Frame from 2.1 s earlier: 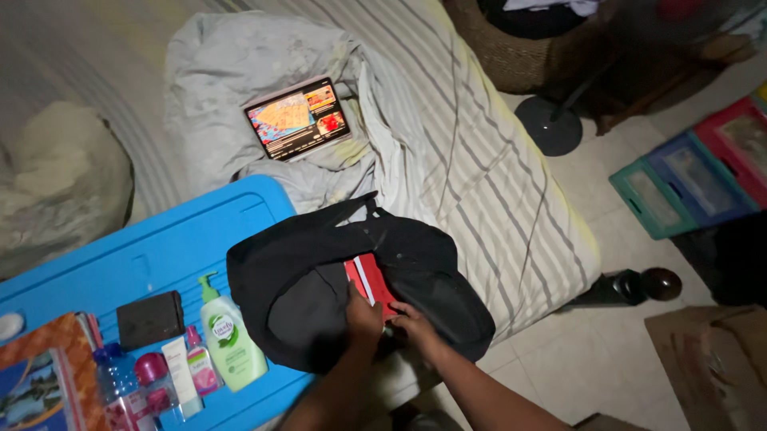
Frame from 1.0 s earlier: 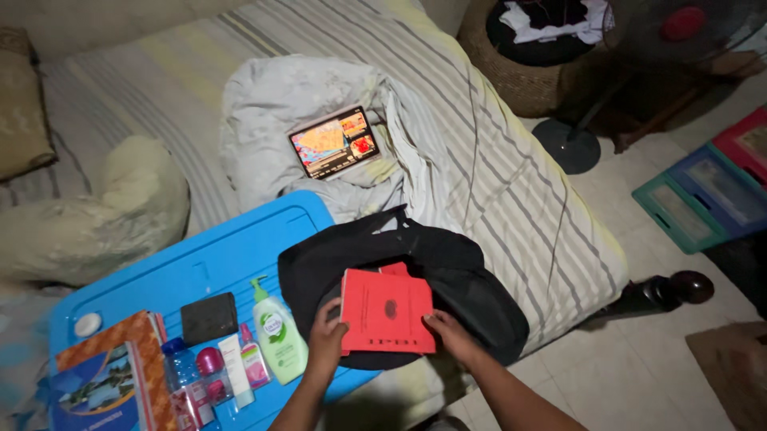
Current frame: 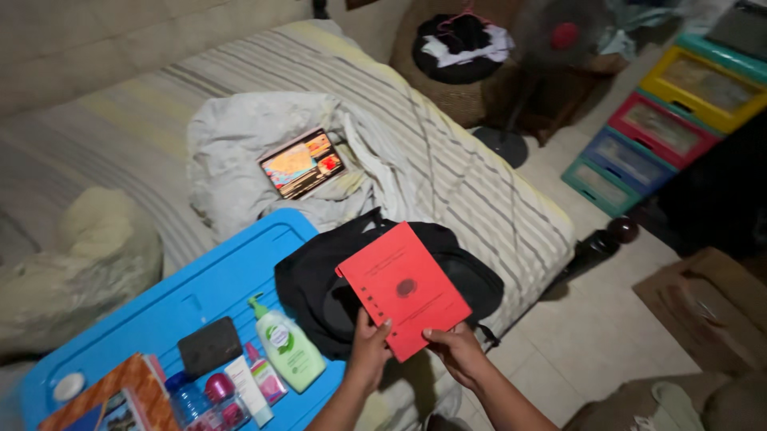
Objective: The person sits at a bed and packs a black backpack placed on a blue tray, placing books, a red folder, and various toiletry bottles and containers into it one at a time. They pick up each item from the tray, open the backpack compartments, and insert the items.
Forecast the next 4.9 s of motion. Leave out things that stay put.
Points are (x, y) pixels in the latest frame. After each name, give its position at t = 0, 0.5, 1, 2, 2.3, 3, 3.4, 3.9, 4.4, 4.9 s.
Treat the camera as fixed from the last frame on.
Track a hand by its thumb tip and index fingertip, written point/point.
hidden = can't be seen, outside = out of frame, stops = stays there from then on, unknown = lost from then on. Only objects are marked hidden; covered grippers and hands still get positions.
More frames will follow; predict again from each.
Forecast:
red booklet: (404, 290) (450, 327) (483, 354) (402, 409) outside outside outside outside outside outside
left hand: (389, 318)/(380, 300) (431, 350)/(427, 322) (488, 415)/(473, 383) outside outside outside outside outside outside outside
right hand: (427, 327)/(423, 311) (487, 358)/(475, 334) (540, 402)/(525, 375) outside outside outside outside outside outside outside

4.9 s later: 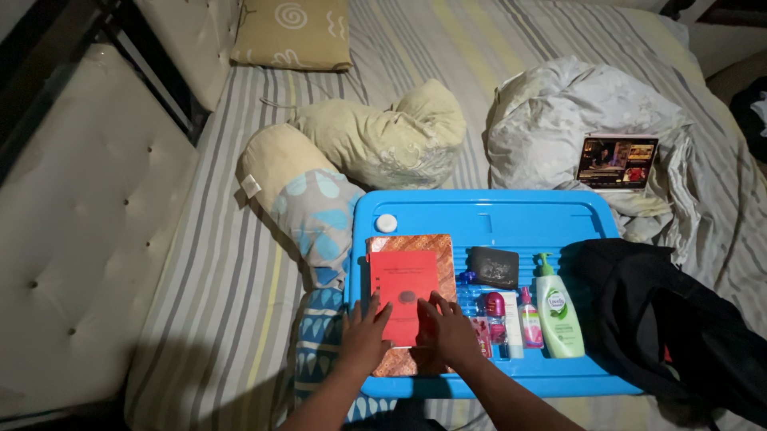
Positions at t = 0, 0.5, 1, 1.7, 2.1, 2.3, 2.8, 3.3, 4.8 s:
red booklet: (405, 295) (397, 281) stops
red booklet: (666, 354) (666, 354) (666, 354) (666, 354) (666, 354) (666, 354) (676, 337) (654, 348) (757, 367)
left hand: (392, 346)/(390, 304) (390, 347)/(390, 305) (529, 388)/(546, 348) outside outside (745, 404)/(745, 398) (709, 352)/(690, 348) (679, 351)/(666, 357) (755, 363)/(729, 339)
right hand: (421, 344)/(422, 301) (431, 333)/(422, 300) (488, 347)/(485, 318) outside outside outside/(766, 422) (710, 376)/(695, 367) (690, 374)/(680, 373) outside

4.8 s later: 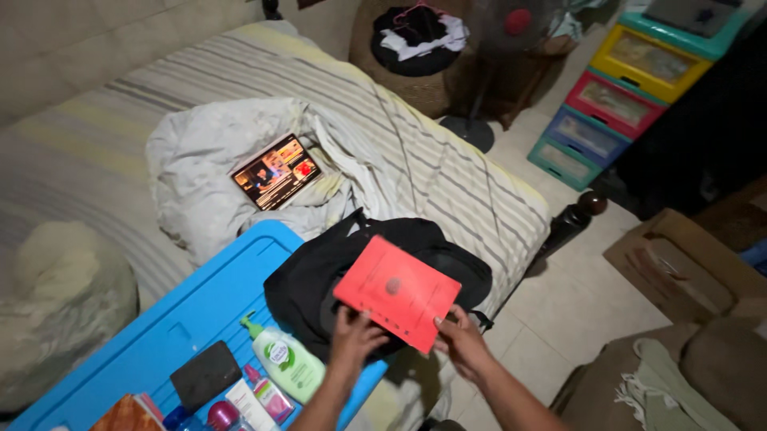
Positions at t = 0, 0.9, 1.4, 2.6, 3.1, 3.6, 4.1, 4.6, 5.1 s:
red booklet: (397, 291) (448, 338) (416, 389) outside outside outside outside outside outside
left hand: (365, 313)/(357, 298) (436, 386)/(422, 354) outside outside outside outside outside outside outside
right hand: (436, 317)/(436, 309) (506, 360)/(490, 343) (482, 420)/(463, 402) outside outside outside outside outside outside

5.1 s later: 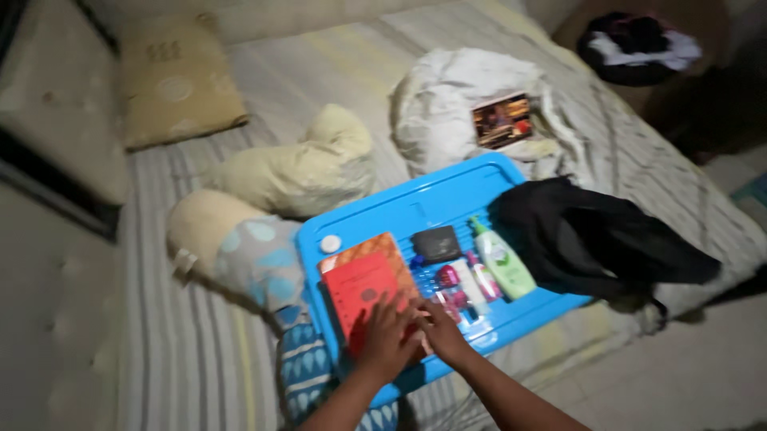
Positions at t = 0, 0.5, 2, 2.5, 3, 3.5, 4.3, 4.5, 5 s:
white cosmetic tube: hidden hidden (601, 292) (601, 285) (621, 250) (634, 240) (620, 257) (605, 264) (540, 295)
left hand: (419, 335)/(414, 304) (594, 344)/(602, 348) (630, 270)/(624, 279) (619, 271)/(611, 267) (637, 224)/(627, 219) (670, 244)/(661, 240) (655, 264)/(647, 260) (647, 272)/(625, 258) (587, 314)/(559, 294)
right hand: (415, 318)/(412, 303) (572, 364)/(567, 350) (616, 279)/(609, 277) (638, 279)/(628, 271) (681, 247)/(664, 245) (686, 241)/(674, 240) (682, 255)/(662, 252) (667, 263)/(649, 260) (599, 304)/(578, 280)

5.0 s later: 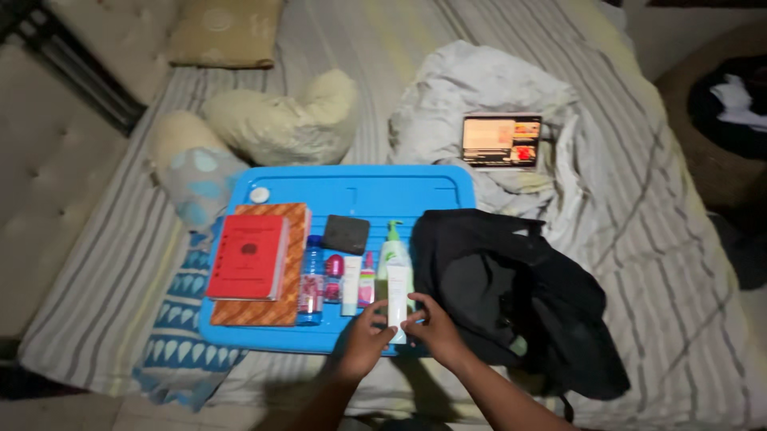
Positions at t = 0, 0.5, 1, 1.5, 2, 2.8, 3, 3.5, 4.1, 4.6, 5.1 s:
white cosmetic tube: (398, 303) (351, 277) (352, 272) (353, 280) stops
dark square perfume bottle: hidden hidden hidden hidden hidden (508, 312) (511, 310) (513, 299) (441, 267) (391, 273) (355, 255)
left hand: (394, 331)/(387, 304) (341, 301)/(335, 272) (334, 298)/(338, 271) (381, 266)/(389, 250) (505, 302)/(516, 289) (518, 306)/(512, 308) (514, 303)/(508, 301) (520, 274)/(515, 265) (428, 267)/(435, 260) (372, 275)/(374, 265) (335, 261)/(330, 247)
right hand: (404, 325)/(407, 298) (346, 291)/(347, 274) (342, 285)/(347, 269) (392, 263)/(393, 259) (508, 297)/(505, 294) (523, 314)/(523, 305) (524, 318)/(524, 309) (538, 295)/(529, 287) (465, 272)/(459, 261) (404, 277)/(402, 270) (354, 263)/(360, 244)

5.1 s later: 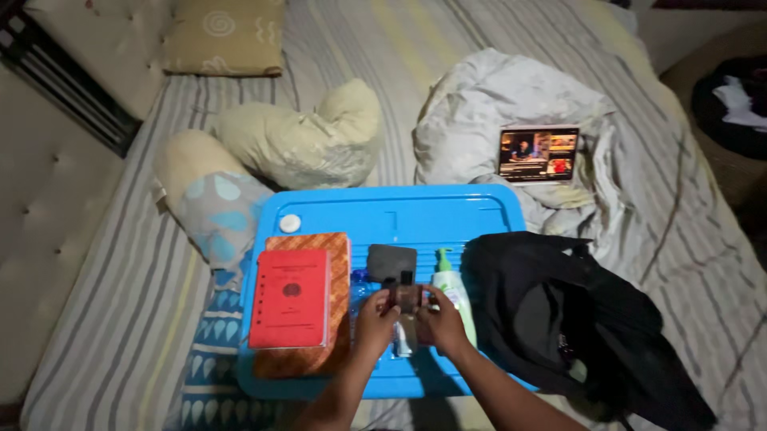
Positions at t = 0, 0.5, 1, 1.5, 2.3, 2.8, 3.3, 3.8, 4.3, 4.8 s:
dark square perfume bottle: (407, 296) (385, 265) stops
small pale green bottle: (580, 375) (580, 375) (580, 375) (580, 375) hidden hidden (587, 374) (598, 366) (615, 350) (543, 324)
left hand: (396, 310)/(387, 293) (395, 277)/(383, 264) (386, 295)/(388, 278) (406, 299)/(405, 274) (600, 353)/(604, 325) (591, 367)/(586, 364) (587, 375)/(590, 369) (602, 378)/(605, 376) (596, 341)/(594, 331) (532, 342)/(530, 315)
right hand: (420, 312)/(423, 288) (392, 272)/(392, 255) (390, 277)/(393, 257) (406, 290)/(408, 265) (594, 346)/(600, 329) (596, 367)/(598, 356) (589, 379)/(594, 381) (606, 372)/(594, 377) (635, 366)/(640, 337) (573, 317)/(577, 293)

